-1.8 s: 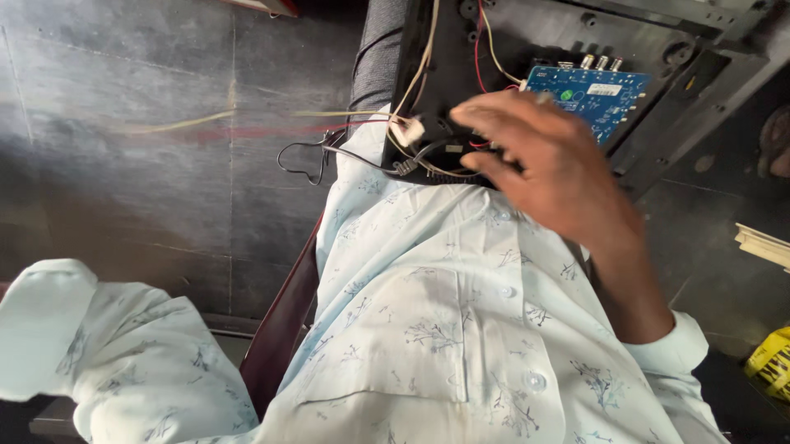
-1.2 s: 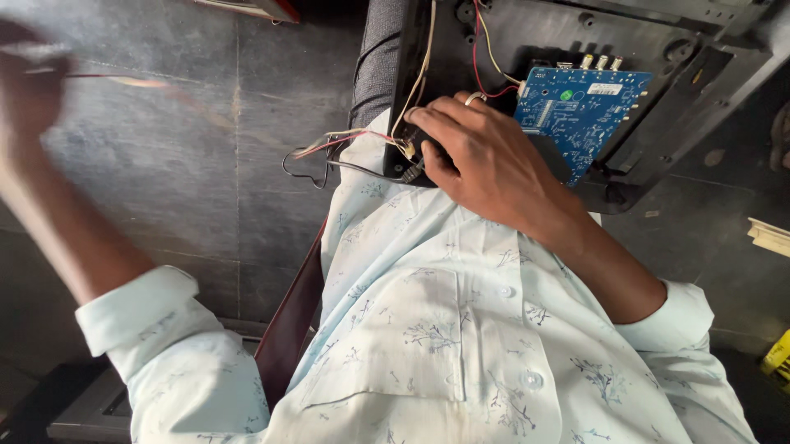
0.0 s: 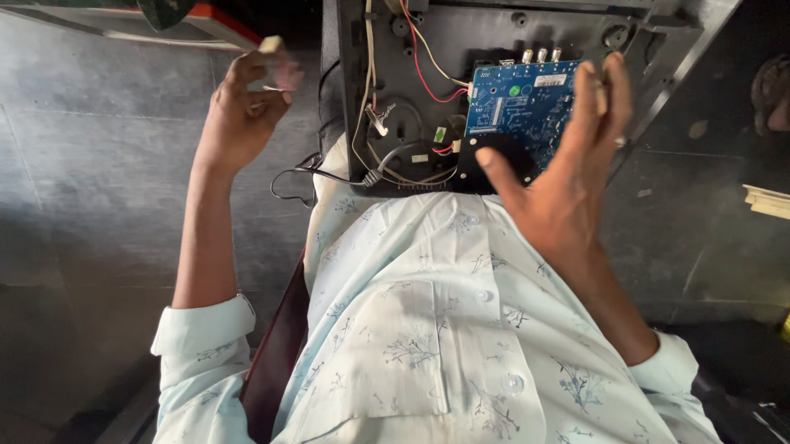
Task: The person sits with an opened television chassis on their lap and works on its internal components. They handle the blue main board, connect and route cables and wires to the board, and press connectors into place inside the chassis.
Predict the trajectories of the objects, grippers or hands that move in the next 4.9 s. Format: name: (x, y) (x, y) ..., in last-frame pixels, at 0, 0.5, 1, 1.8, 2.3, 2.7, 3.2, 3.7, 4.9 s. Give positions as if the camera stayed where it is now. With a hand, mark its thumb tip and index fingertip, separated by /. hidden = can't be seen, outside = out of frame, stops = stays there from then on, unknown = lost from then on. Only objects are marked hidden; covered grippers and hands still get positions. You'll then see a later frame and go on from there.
black television chassis: (512, 55) (512, 55) (512, 55) (507, 61) (492, 58) (484, 63) stops
blue main board: (522, 113) (522, 113) (522, 113) (543, 116) (578, 89) (577, 82) (579, 86) (585, 133) (588, 143)
black cable with ribbed strain relief: (372, 178) (372, 175) (373, 176) (441, 154) (466, 133) (463, 122) (459, 119) (441, 127) (435, 124)
left hand: (293, 90)/(268, 44) (382, 152)/(357, 147) (358, 184)/(343, 178) (439, 170)/(442, 144) (467, 145)/(471, 122) (466, 134)/(468, 114) (467, 136)/(472, 119) (450, 144)/(457, 118) (446, 140)/(454, 115)
right hand: (484, 156)/(590, 71) (461, 146)/(552, 51) (497, 130)/(576, 49) (531, 171)/(568, 121) (551, 149)/(599, 103) (547, 149)/(593, 103) (550, 149)/(589, 112) (548, 158)/(578, 122) (554, 157)/(587, 124)

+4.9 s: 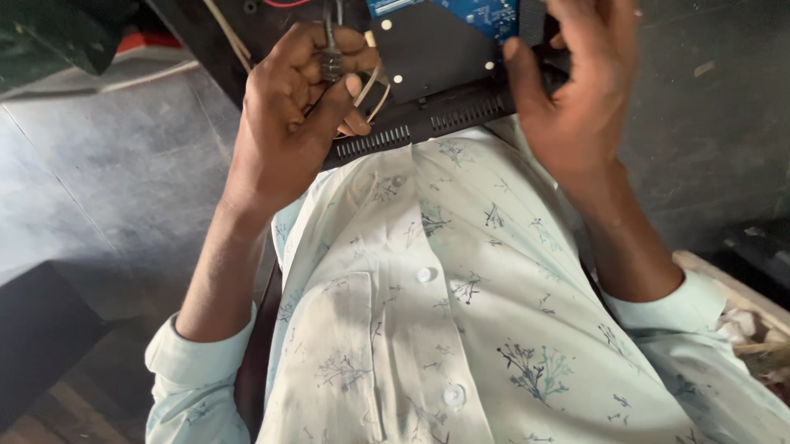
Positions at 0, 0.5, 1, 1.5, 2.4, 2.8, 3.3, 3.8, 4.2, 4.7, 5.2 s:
black television chassis: (377, 25) (393, 38) (411, 30) (380, 23) outside outside (345, 1) outside (358, 7) (364, 6) outside
blue main board: (454, 15) (437, 1) outside outside outside stops
black cable with ribbed strain relief: (331, 63) (307, 72) (324, 64) (311, 73) (332, 73) (323, 76) (318, 58) (320, 60) (327, 64) (317, 68) (291, 55)
beige wires with connector: (377, 99) (377, 99) (377, 99) (377, 99) (377, 99) (377, 99) (339, 88) (347, 91) (338, 95) (351, 105) (380, 59)
left hand: (351, 79)/(352, 43) (321, 89)/(308, 56) (333, 82)/(313, 24) (294, 148)/(213, 85) (309, 105)/(272, 95) (292, 119)/(272, 93) (285, 110)/(271, 101) (288, 115)/(267, 96) (290, 115)/(264, 106) (287, 113)/(259, 94) (254, 98)/(241, 103)
right hand: (509, 53)/outside (461, 81)/(446, 13) (458, 78)/outside (447, 77)/outside (449, 90)/outside (352, 155)/(328, 127) (324, 180)/(296, 134) (331, 179)/(309, 121) (331, 187)/(300, 121) (336, 166)/(316, 132) (366, 92)/(377, 79)

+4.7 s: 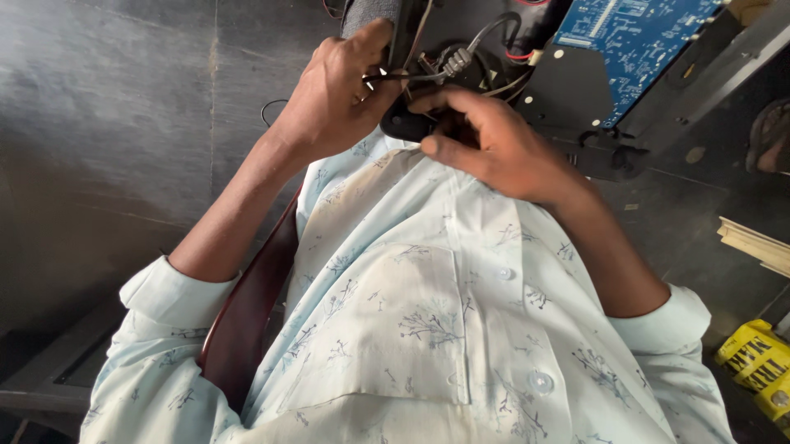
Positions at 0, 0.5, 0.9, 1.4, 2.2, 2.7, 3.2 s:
black television chassis: (549, 43) (564, 35) stops
black cable with ribbed strain relief: (458, 60) (461, 40) (494, 27) (489, 22) (477, 23) (473, 39) (489, 23)
beige wires with connector: (412, 99) (466, 75) (442, 112) (416, 88) (413, 84) (471, 62) (456, 97)
left hand: (396, 79)/(385, 48) (391, 51)/(378, 48) (407, 36)/(395, 30) (411, 43)/(402, 33) (388, 39)/(382, 22) (388, 39)/(404, 21) (376, 32)/(362, 29)
right hand: (423, 149)/(412, 109) (491, 104)/(505, 100) (474, 101)/(489, 88) (419, 106)/(442, 103) (428, 105)/(442, 105) (498, 77)/(522, 76) (481, 73)/(484, 54)

